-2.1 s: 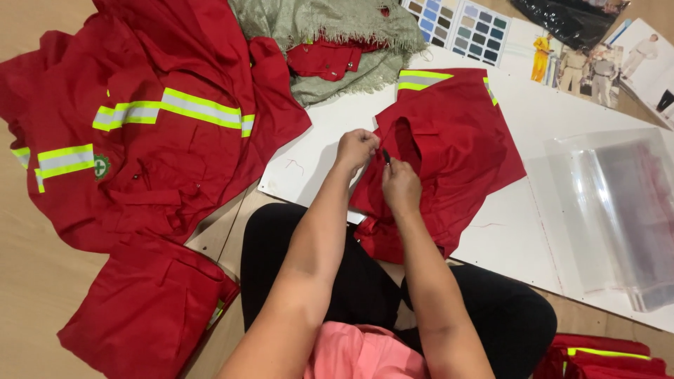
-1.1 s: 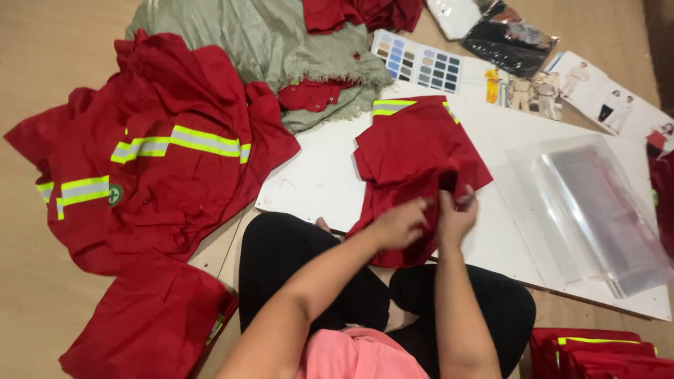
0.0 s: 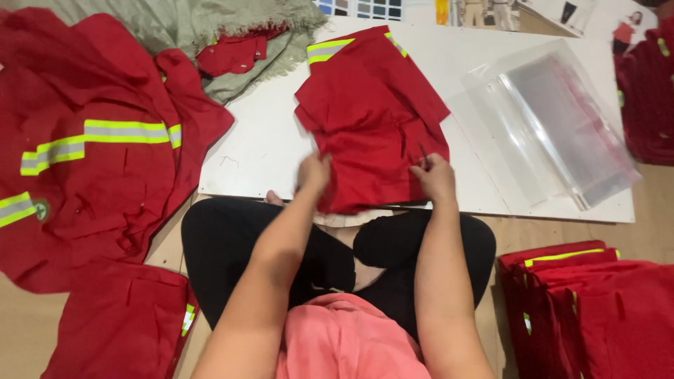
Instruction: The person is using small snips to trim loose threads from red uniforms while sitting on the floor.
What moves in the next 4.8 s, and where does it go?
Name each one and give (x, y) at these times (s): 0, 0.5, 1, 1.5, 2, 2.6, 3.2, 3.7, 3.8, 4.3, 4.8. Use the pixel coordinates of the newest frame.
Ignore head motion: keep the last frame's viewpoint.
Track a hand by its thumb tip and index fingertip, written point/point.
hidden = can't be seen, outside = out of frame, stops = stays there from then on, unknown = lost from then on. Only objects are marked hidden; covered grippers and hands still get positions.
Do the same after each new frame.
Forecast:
red work trousers with reflective stripes: (371, 121) (336, 104) (332, 101) (326, 101) (332, 99) stops
small black thread snips: (423, 159) (350, 176) (347, 186) (352, 178) (353, 181) (344, 181) (342, 182) (342, 184) (342, 184) (320, 160) (316, 158)
left hand: (329, 157)/(321, 157) (293, 135)/(294, 131) (312, 164)/(305, 155) (257, 136)/(260, 133) (294, 159)/(291, 157) (287, 159)/(287, 160) (290, 156)/(294, 156) (297, 163)/(289, 162) (298, 161)/(289, 159) (295, 161)/(298, 161) (298, 162)/(301, 160)
right hand: (411, 168)/(423, 169) (349, 176)/(353, 176) (346, 202)/(352, 193) (349, 190)/(354, 183) (350, 193)/(354, 187) (347, 192)/(344, 184) (349, 192)/(342, 184) (349, 193)/(342, 187) (349, 193)/(342, 187) (326, 168)/(330, 153) (323, 165)/(327, 153)

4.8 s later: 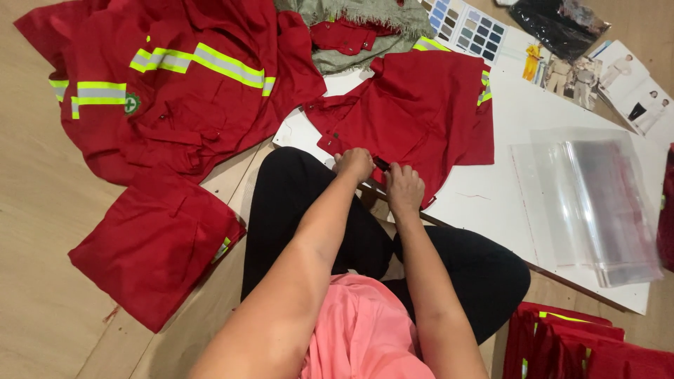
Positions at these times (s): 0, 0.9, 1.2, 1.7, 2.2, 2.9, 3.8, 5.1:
small black thread snips: (382, 165) (383, 167) (383, 171) (384, 168) (386, 172) (386, 170) (378, 182) (430, 180)
left hand: (368, 163)/(370, 163) (370, 165)/(371, 166) (373, 168)/(373, 170) (372, 168)/(373, 169) (373, 166)/(374, 168) (374, 172)/(376, 172) (373, 163)/(372, 159) (319, 137)/(323, 147)
right hand: (386, 174)/(394, 165) (386, 176)/(393, 173) (385, 178)/(393, 173) (386, 176)/(393, 174) (386, 181)/(394, 175) (386, 180)/(393, 174) (378, 189)/(385, 188) (426, 187)/(430, 183)

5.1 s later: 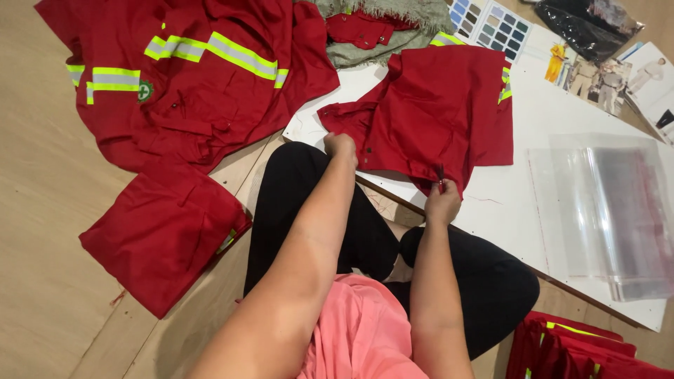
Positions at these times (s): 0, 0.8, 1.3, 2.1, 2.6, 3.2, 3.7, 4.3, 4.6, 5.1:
red work trousers with reflective stripes: (432, 114) (433, 113) (444, 119) (441, 121) (438, 122) (436, 123) (429, 125) (433, 120) (431, 120) (448, 138)
small black thread snips: (440, 178) (451, 178) (419, 180) (488, 198) (503, 203) (476, 194) (458, 187) (447, 190) (433, 181) (528, 174)
left hand: (328, 127)/(332, 138) (393, 145)/(384, 140) (409, 172)/(414, 153) (400, 155)/(388, 146) (382, 144)/(372, 137) (360, 131)/(358, 125) (397, 206)/(420, 166) (375, 129)/(384, 127) (372, 125)/(382, 126) (366, 123)/(370, 128)
right hand: (435, 185)/(439, 182) (440, 184)/(448, 178) (407, 175)/(408, 179) (476, 184)/(475, 187) (490, 192)/(489, 197) (467, 191)/(461, 194) (436, 186)/(439, 190) (436, 185)/(434, 183) (417, 177)/(423, 175) (523, 175)/(524, 168)

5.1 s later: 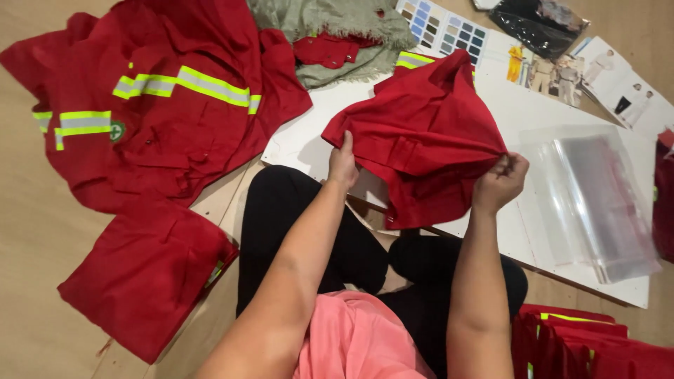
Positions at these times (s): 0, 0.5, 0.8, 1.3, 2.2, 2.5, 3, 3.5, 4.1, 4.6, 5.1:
small black thread snips: (505, 161) (476, 171) (451, 174) (399, 176) (390, 179) (389, 177) (391, 177) (399, 173) (393, 189) (396, 186) (416, 188)
left hand: (348, 129)/(352, 134) (358, 151)/(352, 150) (381, 169)/(375, 177) (375, 174)/(377, 178) (378, 177)/(380, 178) (378, 176)/(381, 177) (379, 176)/(381, 177) (370, 163)/(366, 172) (343, 126)/(327, 133) (325, 129)/(328, 133) (335, 121)/(336, 128)
right hand: (501, 162)/(501, 156) (468, 172)/(478, 164) (444, 172)/(450, 166) (401, 188)/(406, 173) (397, 186)/(398, 174) (394, 186)/(398, 173) (394, 186)/(398, 175) (400, 181)/(405, 172) (399, 194)/(405, 184) (407, 190)/(410, 184) (428, 193)/(429, 192)

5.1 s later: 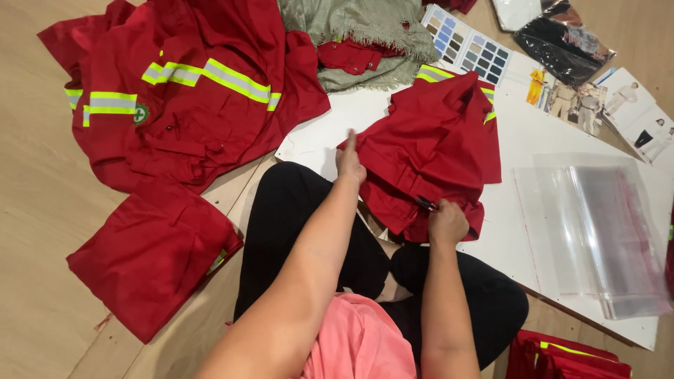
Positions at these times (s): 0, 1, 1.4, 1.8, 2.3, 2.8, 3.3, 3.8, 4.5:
small black thread snips: (427, 204) (402, 164) (393, 168) (406, 168) (388, 172) (417, 172) (397, 167) (394, 172) (411, 175)
left hand: (352, 133)/(351, 139) (375, 161)/(368, 149) (376, 161)/(370, 148) (381, 160)/(370, 152) (380, 164)/(373, 157) (382, 166)/(374, 160) (382, 170)/(377, 165) (378, 166)/(372, 159) (379, 167)/(374, 159)
right hand: (438, 210)/(439, 210) (393, 158)/(393, 158) (384, 165)/(389, 156) (400, 162)/(397, 161) (388, 171)/(389, 162) (409, 161)/(407, 162) (395, 167)/(397, 167) (393, 180)/(401, 169) (402, 172)/(406, 166)

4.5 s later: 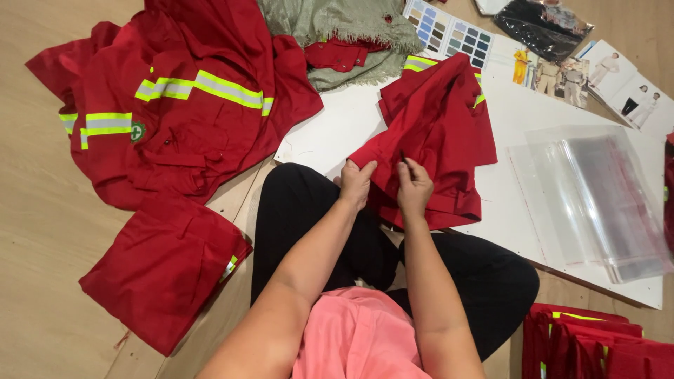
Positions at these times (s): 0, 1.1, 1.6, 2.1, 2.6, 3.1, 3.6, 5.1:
red work trousers with reflective stripes: (434, 139) (435, 134) (433, 133) (434, 132) (433, 137) (432, 139) (432, 142) (406, 136)
small black thread snips: (408, 166) (381, 161) (415, 162) (394, 159) (388, 160) (402, 161) (388, 164) (400, 206)
left hand: (376, 163)/(371, 156) (377, 156)/(369, 151) (375, 155)/(366, 148) (375, 153)/(365, 146) (375, 155)/(365, 149) (377, 155)/(367, 149) (379, 161)/(373, 156) (376, 174)/(368, 169)
right hand: (398, 165)/(402, 158) (384, 156)/(381, 152) (409, 155)/(404, 159) (391, 165)/(397, 155) (386, 166)/(391, 158) (399, 166)/(402, 159) (387, 171)/(393, 163) (387, 229)/(399, 224)

